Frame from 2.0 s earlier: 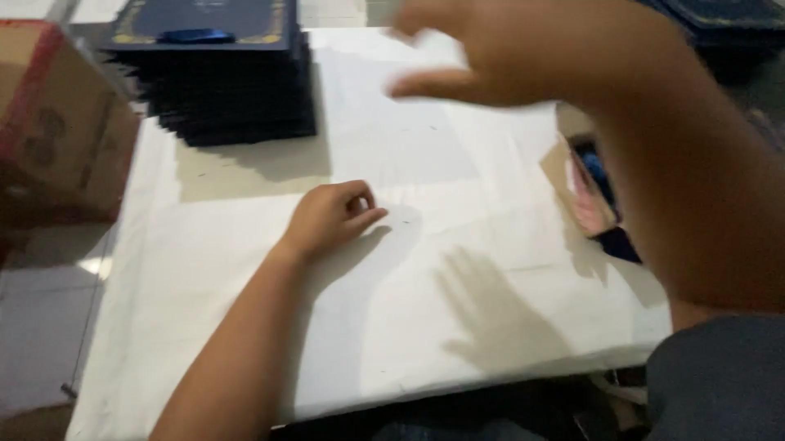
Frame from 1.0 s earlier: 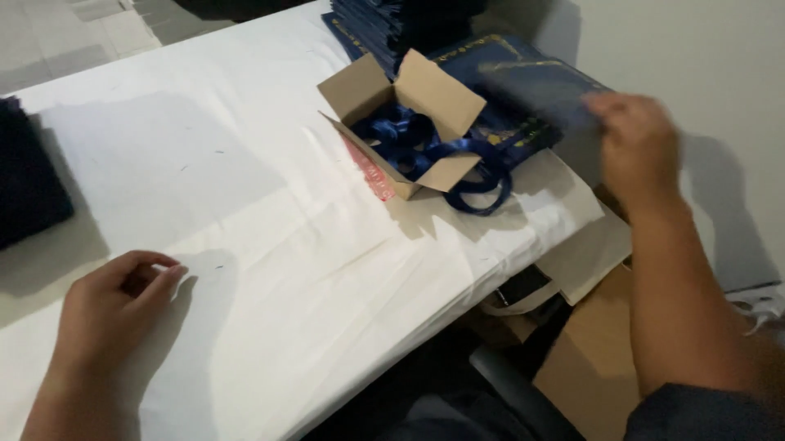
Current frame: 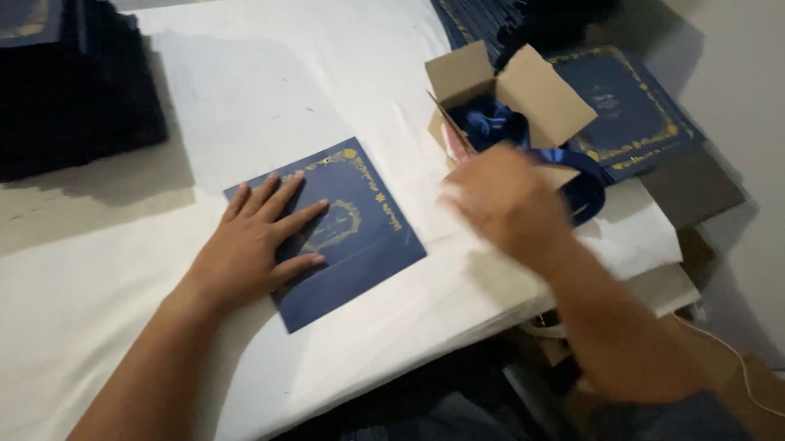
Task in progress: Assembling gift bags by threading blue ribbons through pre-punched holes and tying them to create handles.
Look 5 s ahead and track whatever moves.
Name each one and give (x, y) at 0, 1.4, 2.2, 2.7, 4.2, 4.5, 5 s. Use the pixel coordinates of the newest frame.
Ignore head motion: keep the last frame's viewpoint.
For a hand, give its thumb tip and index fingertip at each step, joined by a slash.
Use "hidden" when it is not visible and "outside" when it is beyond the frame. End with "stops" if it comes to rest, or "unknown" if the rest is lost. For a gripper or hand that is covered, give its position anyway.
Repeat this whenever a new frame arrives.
blue satin ribbon: hidden hidden (391, 227) (400, 228) (426, 204) (436, 212) (438, 208)
left hand: (325, 260)/(326, 205) (308, 268)/(284, 176) (273, 238)/(255, 258) (290, 222)/(277, 244) (294, 192)/(293, 186) (296, 194)/(295, 190) (292, 183)/(296, 163)
right hand: (443, 208)/(439, 182) (333, 79)/(326, 46) (494, 216)/(503, 222) (450, 245)/(472, 228) (306, 187)/(306, 191) (309, 190)/(310, 193) (315, 181)/(314, 185)

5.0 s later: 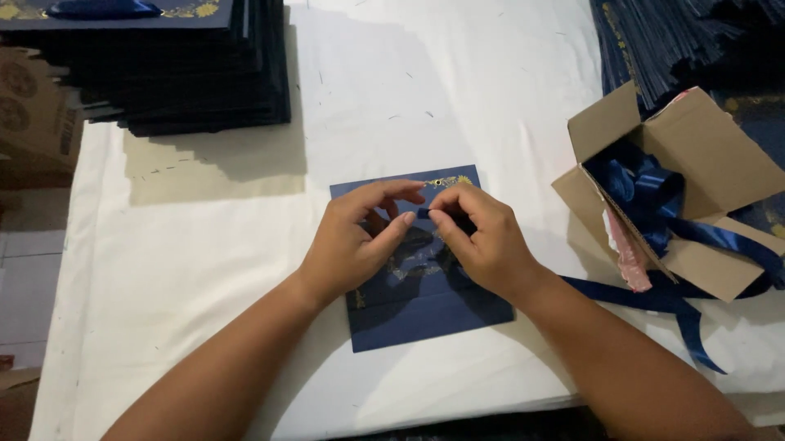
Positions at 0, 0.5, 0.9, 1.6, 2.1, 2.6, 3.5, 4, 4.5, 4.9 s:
navy gift bag with gold floral print: (420, 257) (420, 257) (420, 257) (420, 257) (420, 257) (420, 257) (417, 268) (415, 284) (421, 295) (425, 301)
blue satin ribbon: (572, 284) (572, 284) (570, 282) (568, 282) (579, 295) (559, 272) (610, 290) (596, 288) (587, 284) (579, 284)
left hand: (414, 213)/(422, 191) (414, 217)/(420, 199) (412, 221)/(421, 212) (407, 230)/(415, 222) (417, 226)/(417, 209) (402, 223)/(404, 233) (438, 196)/(429, 178) (413, 193)/(428, 204) (423, 211)/(438, 211) (429, 223)/(436, 215)
right hand: (435, 211)/(431, 213) (431, 218)/(427, 212) (430, 218)/(425, 217) (428, 217)/(420, 218) (433, 209)/(429, 216) (418, 223)/(415, 221) (457, 187)/(461, 188) (443, 212)/(450, 217) (442, 216)/(451, 223) (439, 224)/(448, 228)

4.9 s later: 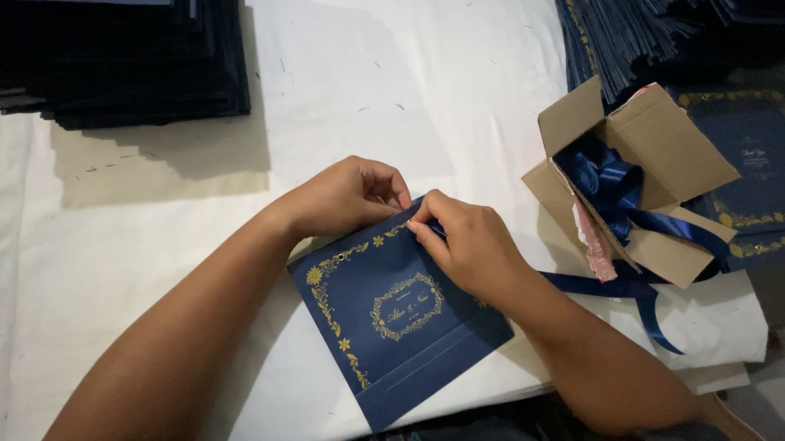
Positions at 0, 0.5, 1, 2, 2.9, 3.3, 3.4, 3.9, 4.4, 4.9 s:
navy gift bag with gold floral print: (402, 304) (401, 304) (396, 294) (399, 300) (389, 289) stops
blue satin ribbon: (554, 281) (420, 227) (419, 216) (433, 209) (311, 141) (328, 225) (342, 219) (396, 242) (395, 230) (404, 232)
left hand: (404, 222)/(411, 215) (385, 196)/(400, 174) (363, 165)/(378, 135) (428, 224)/(427, 197) outside/(286, 45) (387, 215)/(441, 162) (365, 196)/(398, 170) (383, 242)/(373, 233) (372, 238)/(365, 244) (338, 209)/(353, 201)
right hand: (415, 224)/(424, 227) (402, 239)/(405, 183) (413, 233)/(410, 183) (448, 195)/(439, 190) (394, 248)/(407, 233) (390, 253)/(388, 215) (386, 238)/(389, 229) (415, 227)/(400, 194) (372, 249)/(370, 217) (375, 225)/(376, 228)

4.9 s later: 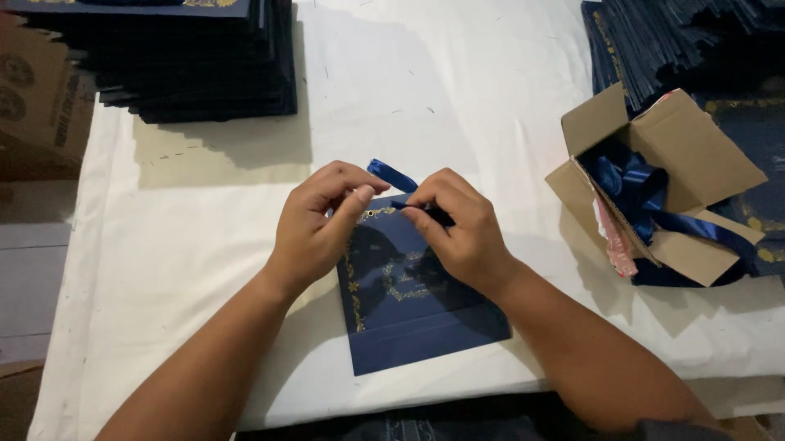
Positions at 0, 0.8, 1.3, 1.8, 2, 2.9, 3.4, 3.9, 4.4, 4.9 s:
blue satin ribbon: (430, 213) (426, 214) (427, 214) (430, 216) (425, 216) (422, 212) (417, 212) (414, 215) (418, 213) (420, 217)
left hand: (373, 189)/(386, 184) (389, 209)/(392, 202) (391, 211)/(395, 198) (390, 217)/(397, 205) (385, 217)/(392, 206) (384, 220)/(394, 211) (386, 216)/(391, 216) (390, 219)/(393, 221) (365, 210)/(364, 196) (367, 225)/(366, 211)

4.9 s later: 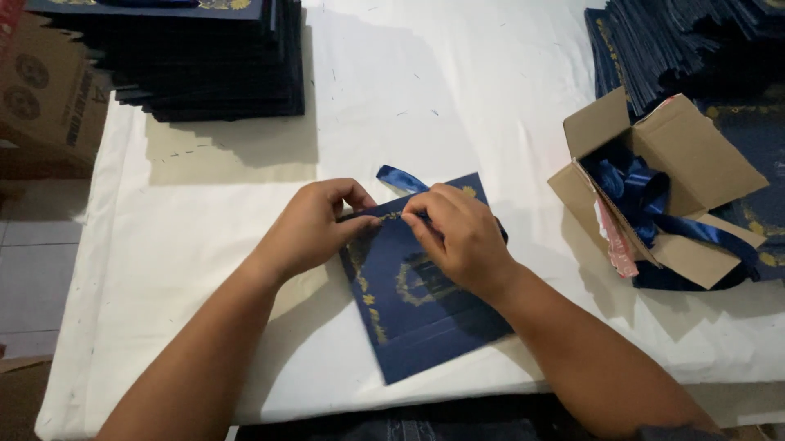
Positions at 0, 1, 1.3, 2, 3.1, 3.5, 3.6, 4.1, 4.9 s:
navy gift bag with gold floral print: (430, 276) (448, 256) (449, 257) (456, 257) (436, 310) (417, 304) stops
blue satin ribbon: (424, 217) (479, 223) (482, 227) (424, 236) (422, 274) (409, 242) (410, 241) stops
left hand: (372, 224)/(371, 211) (386, 229)/(402, 218) (393, 228)/(401, 216) (381, 219)/(389, 194) (370, 213)/(356, 220) (358, 182)/(344, 184) (364, 189)/(352, 177) (394, 236)/(388, 229) (375, 196)/(359, 204)
right hand: (404, 213)/(406, 214) (399, 222)/(407, 231) (395, 223)/(405, 233) (388, 251)/(385, 192) (434, 197)/(443, 198) (448, 163)/(452, 167) (446, 175)/(450, 171) (435, 224)/(436, 226) (436, 188)/(447, 196)

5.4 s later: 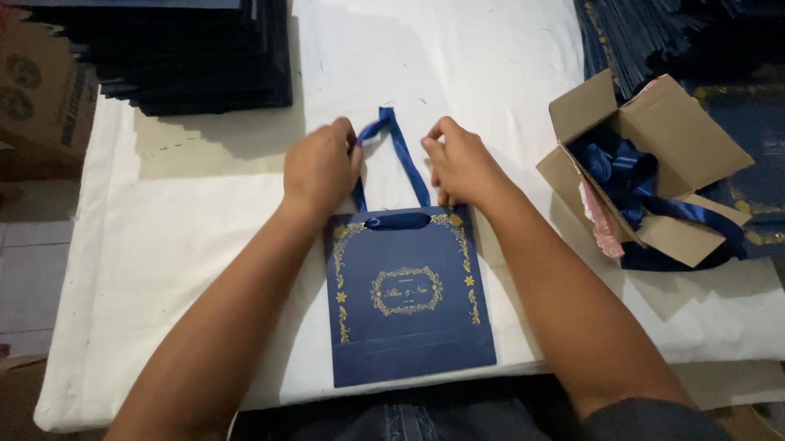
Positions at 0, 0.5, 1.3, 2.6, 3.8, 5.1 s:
blue satin ribbon: (397, 220) (398, 218) (396, 216) (398, 215) (393, 212) (380, 196)
left hand: (360, 150)/(350, 146) (358, 120)/(362, 111) (369, 117)/(378, 111) (387, 134)/(397, 118) (388, 148)/(396, 133) (363, 105)/(372, 103)
right hand: (426, 143)/(428, 146) (396, 149)/(405, 143) (391, 129)/(390, 123) (390, 121)/(395, 112) (380, 149)/(389, 145) (383, 156)/(378, 146)

